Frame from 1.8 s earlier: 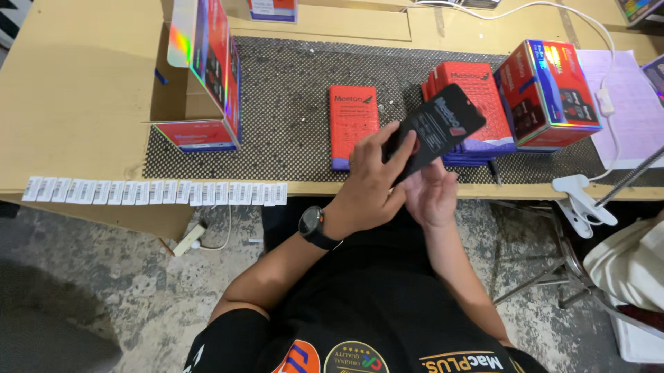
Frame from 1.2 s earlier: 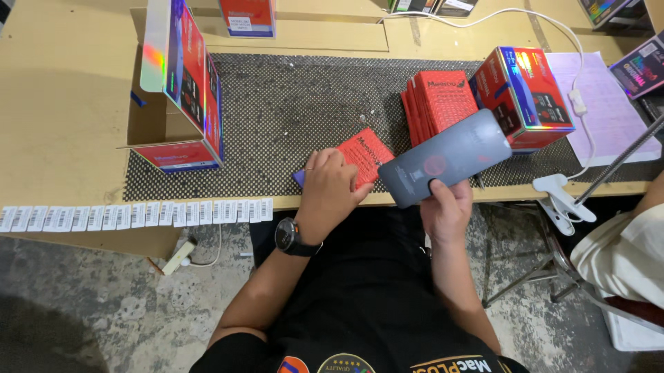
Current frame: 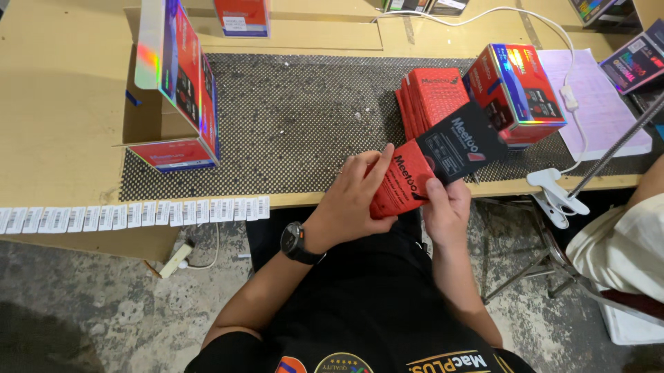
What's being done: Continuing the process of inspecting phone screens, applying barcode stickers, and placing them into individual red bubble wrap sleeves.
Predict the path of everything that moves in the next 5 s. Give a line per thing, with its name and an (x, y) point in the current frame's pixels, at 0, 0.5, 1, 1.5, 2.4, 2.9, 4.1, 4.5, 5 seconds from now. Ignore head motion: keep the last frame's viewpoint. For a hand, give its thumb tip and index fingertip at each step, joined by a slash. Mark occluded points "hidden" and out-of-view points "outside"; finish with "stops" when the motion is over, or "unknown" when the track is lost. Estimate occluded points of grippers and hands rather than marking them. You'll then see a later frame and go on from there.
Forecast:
single red bubble wrap sleeve: (392, 184) (421, 158) (456, 91) (442, 100) hidden hidden hidden hidden hidden
stack of red bubble wrap sleeves: (432, 103) (432, 103) (432, 103) (441, 111) (368, 104) (367, 119) (357, 116) stops
left hand: (396, 223)/(393, 152) (420, 202)/(405, 118) (443, 130)/(430, 85) (446, 130)/(411, 124) (343, 159)/(315, 89) (351, 177)/(315, 106) (371, 183)/(306, 109) stops
right hand: (434, 185)/(436, 163) (437, 199)/(470, 149) (464, 126)/(487, 93) (452, 121)/(454, 123) (358, 162)/(386, 117) (364, 175)/(371, 141) (360, 177)/(365, 150) (367, 181)/(400, 132) (379, 193)/(405, 136)

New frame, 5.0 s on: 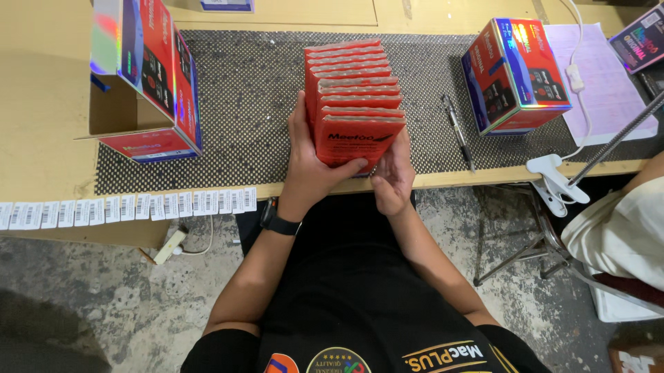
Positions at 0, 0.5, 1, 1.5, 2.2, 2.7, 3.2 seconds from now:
stack of red bubble wrap sleeves: (353, 105) (354, 106) (355, 108) (355, 111) (360, 110) (361, 120) (395, 121)
left hand: (367, 172)/(298, 96) (367, 172)/(299, 97) (367, 171)/(301, 97) (367, 174)/(300, 98) (344, 181)/(303, 106) (339, 179)/(295, 115) (134, 155)/(84, 130)
right hand: (373, 185)/(402, 123) (390, 190)/(402, 129) (396, 189)/(412, 128) (390, 171)/(403, 115) (352, 176)/(357, 130) (355, 180)/(353, 153) (391, 163)/(395, 129)

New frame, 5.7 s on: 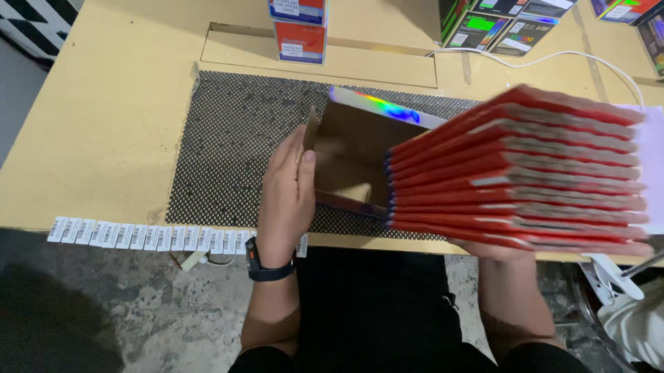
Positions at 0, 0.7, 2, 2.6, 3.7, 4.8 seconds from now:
stack of red bubble wrap sleeves: (514, 176) (428, 168) (388, 159) (389, 164) (411, 177) hidden
red and blue Meetoo box: (363, 161) (403, 171) (394, 164) (397, 167) (398, 161) (376, 160)
left hand: (310, 160)/(308, 133) (380, 152)/(373, 112) (338, 177)/(319, 129) (371, 199)/(369, 177) (362, 195)/(376, 170) (353, 182)/(330, 171)
right hand: (497, 201)/(503, 204) (416, 226)/(448, 158) (401, 196)/(401, 157) (388, 205)/(387, 159) (472, 199)/(458, 176) (431, 201)/(434, 168)

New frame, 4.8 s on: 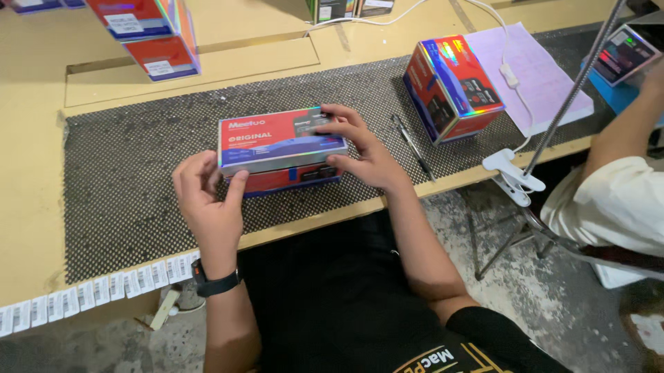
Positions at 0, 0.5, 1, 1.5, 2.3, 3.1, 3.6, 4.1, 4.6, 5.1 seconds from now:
red and blue Meetoo box: (282, 150) (280, 151) (280, 152) (283, 152) (501, 49) (473, 51) stops
red and blue Meetoo box with white label and blue tape: (140, 19) (140, 19) (140, 19) (140, 19) (140, 19) (140, 19) (140, 19) outside outside (152, 6)
red and blue Meetoo box with white label: (166, 57) (166, 57) (166, 57) (166, 57) (166, 57) (166, 57) (166, 57) (172, 48) (172, 46) (187, 72)
left hand: (243, 176)/(213, 172) (237, 179)/(237, 164) (247, 189)/(236, 166) (246, 188)/(235, 167) (498, 176)/(477, 101) (431, 160)/(420, 112) (223, 83)/(148, 51) (200, 47)/(105, 40) (170, 49)/(94, 28) (157, 84)/(100, 44)
right hand: (325, 169)/(318, 137) (335, 159)/(318, 141) (327, 163)/(318, 130) (318, 195)/(328, 133) (473, 93)/(546, 80) (472, 130)/(509, 113) (379, 124)/(381, 123) (371, 172)/(367, 177) (354, 136)/(351, 140) (348, 139)/(344, 142)

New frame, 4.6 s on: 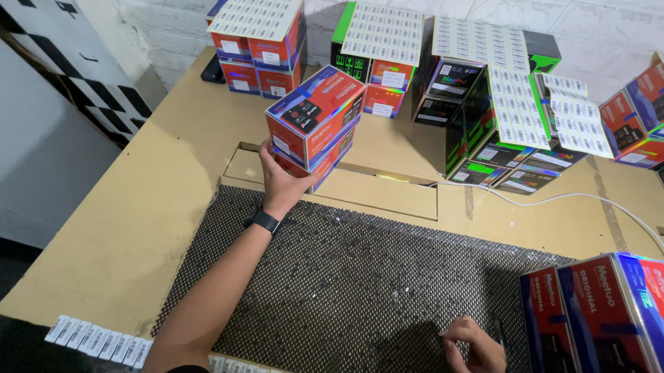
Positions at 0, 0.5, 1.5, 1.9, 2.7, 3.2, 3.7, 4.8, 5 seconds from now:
red and blue Meetoo box with white label and blue tape: (316, 112) (322, 139) (340, 209) (369, 238) (358, 295) (397, 293) (376, 297) (366, 309) (370, 303)
red and blue Meetoo box with white label: (320, 163) (320, 188) (190, 223) (151, 236) stops
left hand: (318, 178)/(274, 146) (295, 202)/(272, 160) (175, 282)/(126, 243) (164, 285)/(107, 272) outside outside/(373, 341) outside/(324, 291) (334, 363)/(338, 336) outside
right hand: (447, 343)/(442, 345) (438, 339)/(433, 339) (370, 255)/(384, 186) (392, 269)/(409, 222) (376, 349)/(397, 304) (380, 357)/(428, 349) outside (376, 323)/(370, 321) (380, 321)/(371, 325)

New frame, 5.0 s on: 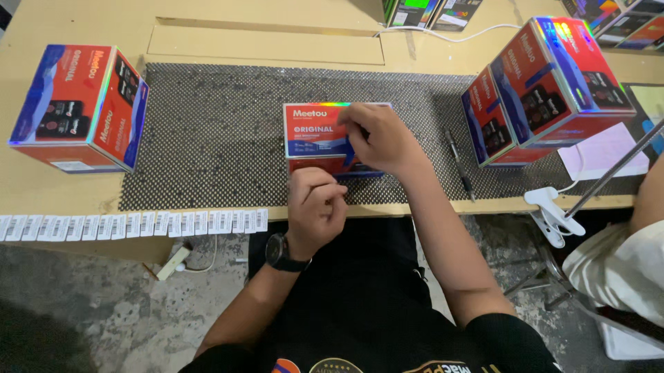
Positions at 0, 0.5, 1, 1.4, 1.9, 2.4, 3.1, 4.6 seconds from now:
left hand: (336, 195)/(348, 194) (366, 210)/(368, 200) (361, 208)/(364, 198) (359, 207)/(363, 198) (358, 206)/(361, 197) (358, 208)/(362, 199) (359, 208)/(363, 199) (347, 199)/(341, 155)
right hand: (349, 127)/(342, 133) (349, 137)/(343, 136) (350, 137)/(341, 137) (349, 138)/(340, 140) (357, 132)/(342, 138) (356, 129)/(341, 136) (355, 138)/(346, 148) (351, 152)/(346, 142)

